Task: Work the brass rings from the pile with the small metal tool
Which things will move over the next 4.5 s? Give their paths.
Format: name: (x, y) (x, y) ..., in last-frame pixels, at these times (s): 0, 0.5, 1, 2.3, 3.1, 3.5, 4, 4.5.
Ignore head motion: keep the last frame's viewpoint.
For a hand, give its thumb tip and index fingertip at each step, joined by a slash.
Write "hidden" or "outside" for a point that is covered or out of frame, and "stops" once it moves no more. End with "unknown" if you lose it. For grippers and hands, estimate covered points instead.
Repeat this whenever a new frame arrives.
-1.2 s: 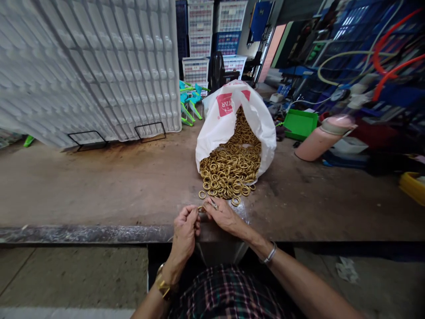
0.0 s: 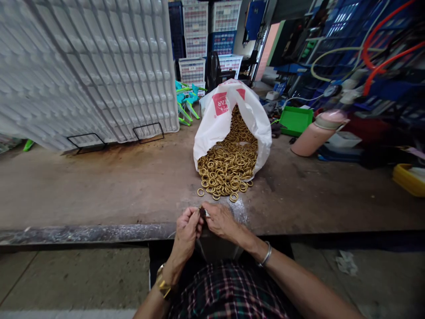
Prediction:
small metal blade tool: (204, 214) (203, 204) (197, 197) (219, 205) (223, 203) (215, 212) (223, 204) (237, 195)
brass ring: (200, 212) (206, 217) (192, 222) hidden hidden hidden hidden hidden
brass ring: (201, 191) (201, 191) hidden (210, 214) (212, 209) (213, 209) (218, 214) (208, 214)
small bunch of brass rings: hidden hidden (189, 236) hidden (207, 229) (206, 229) stops
left hand: (199, 210)/(200, 216) (204, 218)/(205, 228) (194, 216)/(194, 214) (211, 212)/(212, 220) (212, 210)/(211, 217) (210, 208)/(210, 215) (214, 214)/(213, 222) (211, 211)/(210, 207)
right hand: (208, 216)/(203, 215) (209, 208)/(204, 204) (205, 197)/(202, 195) (212, 208)/(215, 213) (217, 203)/(214, 208) (219, 216)/(213, 215) (230, 207)/(224, 203) (237, 196)/(236, 193)

